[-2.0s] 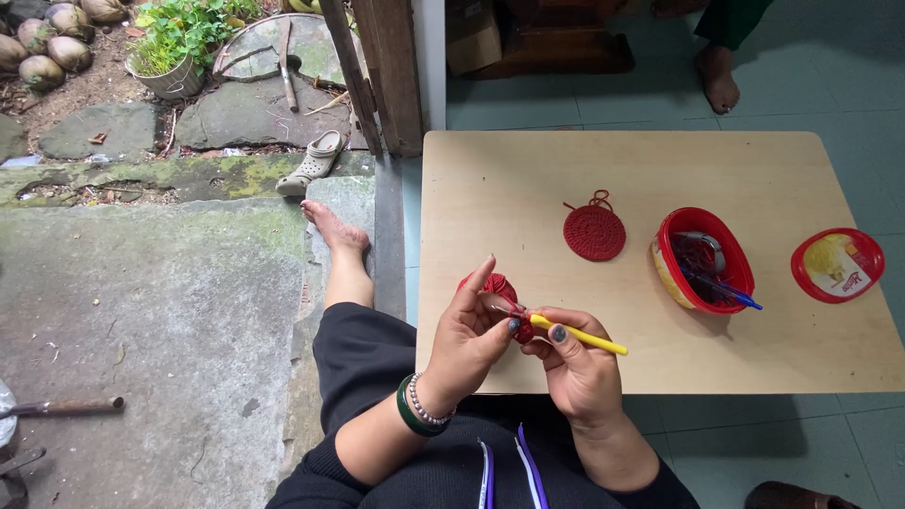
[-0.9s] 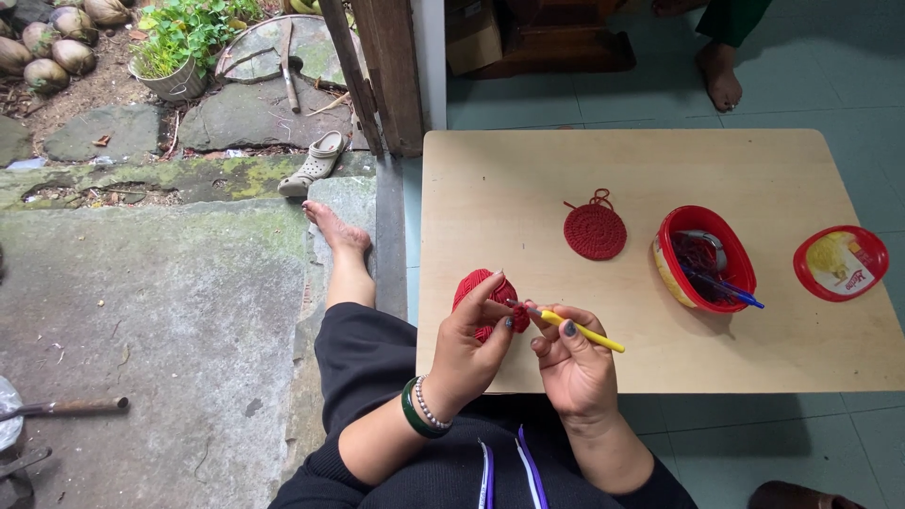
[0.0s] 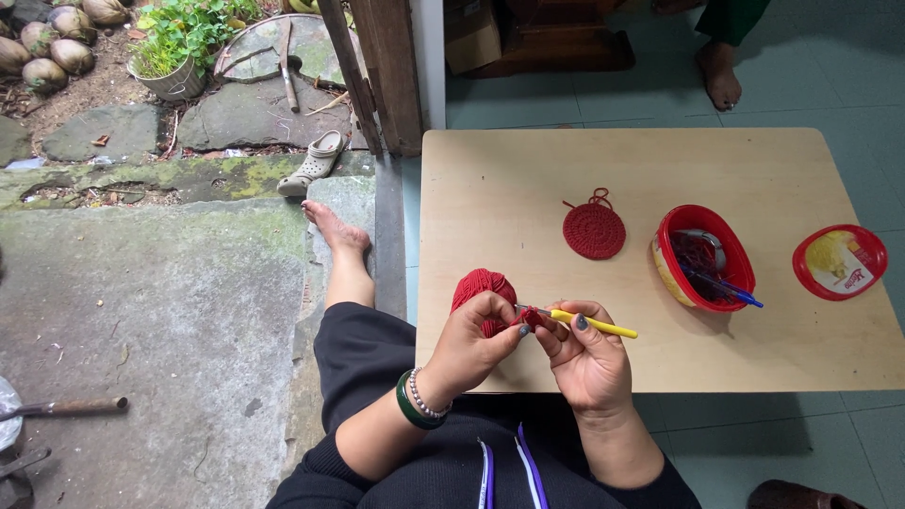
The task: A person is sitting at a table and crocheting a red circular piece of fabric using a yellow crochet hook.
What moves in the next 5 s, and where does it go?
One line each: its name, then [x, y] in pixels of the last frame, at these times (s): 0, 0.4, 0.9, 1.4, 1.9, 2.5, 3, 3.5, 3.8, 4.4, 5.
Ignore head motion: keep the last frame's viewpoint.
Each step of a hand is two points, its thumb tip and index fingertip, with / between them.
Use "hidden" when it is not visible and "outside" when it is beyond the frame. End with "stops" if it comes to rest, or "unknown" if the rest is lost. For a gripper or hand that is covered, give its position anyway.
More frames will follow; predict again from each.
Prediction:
yellow crochet hook: [583, 321] [580, 316] [583, 318] [583, 321] [584, 317] [585, 319] [591, 324] [594, 331] [594, 324] [584, 323] [573, 340]
small unfinished red crochet piece: [532, 318] [538, 323] [534, 321] [537, 328] [539, 323] [541, 326] [547, 329] [545, 333] [546, 328] [536, 329] [527, 329]
left hand: [525, 328]/[516, 321] [511, 314]/[524, 298] [520, 327]/[522, 317] [518, 325]/[513, 308] [513, 316]/[524, 306] [524, 331]/[528, 323] [492, 305]/[500, 295] [476, 297]/[482, 288] [475, 306]/[489, 304] [528, 341]/[518, 276] [524, 335]/[496, 261]
right hand: [578, 319]/[569, 308] [581, 316]/[569, 303] [578, 316]/[568, 304] [580, 320]/[569, 309] [582, 317]/[571, 305] [584, 317]/[572, 304] [590, 322]/[578, 307] [592, 330]/[581, 315] [592, 322]/[580, 309] [581, 323]/[568, 307] [541, 332]/[551, 324]

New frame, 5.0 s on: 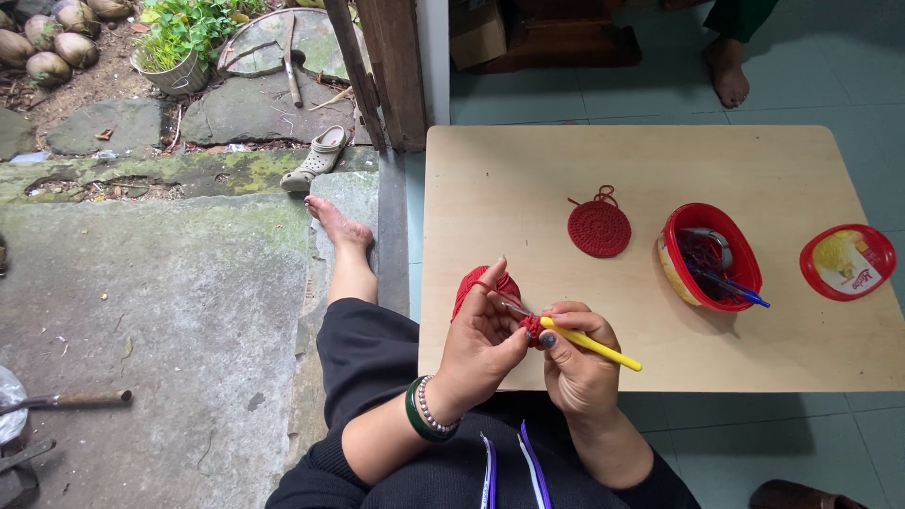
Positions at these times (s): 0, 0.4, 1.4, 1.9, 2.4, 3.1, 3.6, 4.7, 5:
yellow crochet hook: [580, 339] [595, 335] [596, 354] [600, 352] [596, 342] [596, 329] [587, 334] [575, 340] [572, 333]
small unfinished red crochet piece: [533, 328] [541, 320] [545, 330] [547, 332] [546, 329] [551, 317] [543, 320] [534, 318] [528, 314]
left hand: [530, 334]/[503, 259] [521, 330]/[495, 260] [535, 331]/[499, 261] [534, 336]/[494, 261] [536, 335]/[476, 257] [532, 330]/[503, 262] [539, 323]/[501, 253] [522, 320]/[503, 254] [511, 315]/[493, 251]
right hand: [548, 331]/[557, 323] [560, 323]/[571, 317] [560, 334]/[566, 336] [562, 337]/[568, 335] [560, 333]/[569, 326] [566, 317]/[576, 313] [559, 322]/[567, 317] [557, 336]/[553, 316] [555, 328]/[553, 307]

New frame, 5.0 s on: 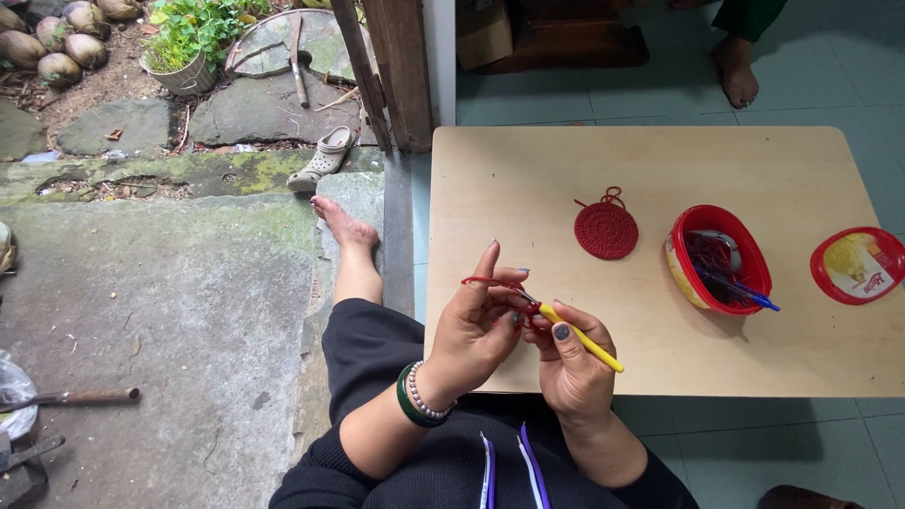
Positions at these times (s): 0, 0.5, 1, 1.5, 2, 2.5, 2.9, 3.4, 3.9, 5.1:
yellow crochet hook: [575, 334] [570, 333] [588, 337] [588, 385] [628, 372] [623, 373] [635, 368] [623, 356] [619, 366] [611, 362]
small unfinished red crochet piece: [532, 314] [522, 309] [542, 311] [537, 360] [569, 358] [563, 358] [573, 353] [565, 340] [561, 345] [557, 335]
left hand: [514, 315]/[497, 251] [514, 311]/[499, 248] [504, 325]/[499, 245] [528, 339]/[523, 232] [486, 349]/[586, 273] [522, 381]/[600, 245] [512, 327]/[583, 237] [508, 356]/[541, 254] [553, 387]/[478, 246] [554, 329]/[509, 228]
right hand: [558, 329]/[557, 307] [555, 328]/[548, 306] [571, 330]/[569, 310] [560, 385]/[552, 364] [608, 371]/[598, 354] [601, 373]/[594, 355] [616, 366]/[607, 349] [603, 352]/[596, 332] [599, 364]/[594, 345] [589, 350]/[585, 338]

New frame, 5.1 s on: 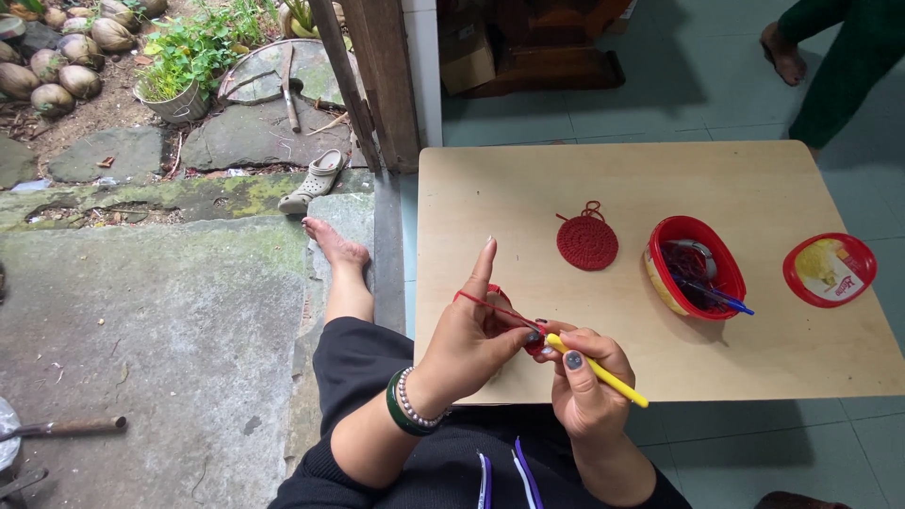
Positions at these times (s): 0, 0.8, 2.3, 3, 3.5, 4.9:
yellow crochet hook: [590, 365] [600, 349] [613, 388] [570, 404] [602, 414] [608, 340]
small unfinished red crochet piece: [537, 341] [554, 330] [544, 340] [546, 355] [538, 360] [534, 329]
left hand: [534, 335]/[490, 240] [533, 337]/[506, 255] [515, 337]/[522, 257] [533, 361]/[536, 279] [532, 366]/[531, 284] [522, 348]/[534, 302]
right hand: [569, 354]/[564, 343] [589, 343]/[585, 331] [590, 362]/[573, 359] [553, 398]/[559, 382] [579, 406]/[570, 392] [593, 334]/[585, 330]

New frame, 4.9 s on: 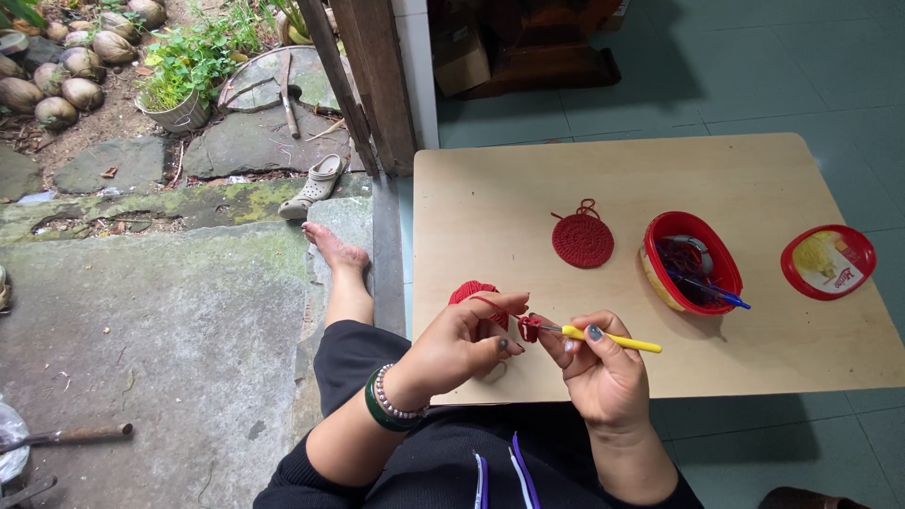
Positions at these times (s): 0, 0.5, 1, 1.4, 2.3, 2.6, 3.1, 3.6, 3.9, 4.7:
yellow crochet hook: [604, 338] [603, 340] [593, 337] [593, 335] [582, 337] [583, 336] [585, 339] [578, 332] [573, 339] [569, 350]
small unfinished red crochet piece: [530, 328] [535, 347] [531, 335] [535, 339] [531, 343] [523, 336] stops
left hand: [517, 347]/[529, 302] [523, 350]/[537, 305] [524, 348]/[532, 291] [530, 357]/[537, 293] [529, 354]/[535, 322] [517, 344]/[520, 328] [521, 340]/[526, 291] [519, 337]/[513, 274] [518, 334]/[506, 271] [515, 337]/[505, 281]
right hand: [589, 332]/[580, 328] [594, 337]/[583, 335] [582, 334]/[575, 331] [582, 334]/[577, 330] [578, 332]/[566, 330] [575, 332]/[564, 325] [575, 333]/[563, 329] [574, 329]/[565, 322] [567, 336]/[559, 330] [559, 341]/[547, 332]

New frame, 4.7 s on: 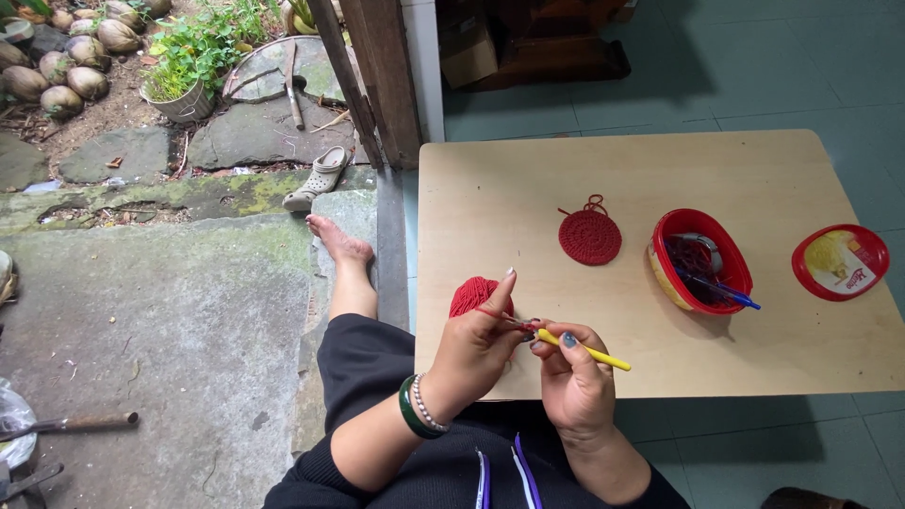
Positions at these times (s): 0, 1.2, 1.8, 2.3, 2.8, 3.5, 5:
yellow crochet hook: [575, 348] [610, 375] [619, 383] [616, 373] [584, 355] [579, 346] [608, 381]
small unfinished red crochet piece: [530, 328] [525, 365] [522, 373] [518, 366] [539, 357] [539, 335] [523, 357]
left hand: [521, 333]/[512, 277] [532, 379]/[546, 330] [524, 385]/[549, 343] [519, 380]/[517, 372] [538, 359]/[532, 360] [527, 331]/[530, 329] [526, 375]/[501, 363]
right hand: [566, 339]/[553, 329] [592, 377]/[579, 372] [598, 390]/[585, 383] [603, 376]/[586, 371] [579, 354]/[566, 348] [574, 336]/[566, 330] [592, 381]/[580, 374]

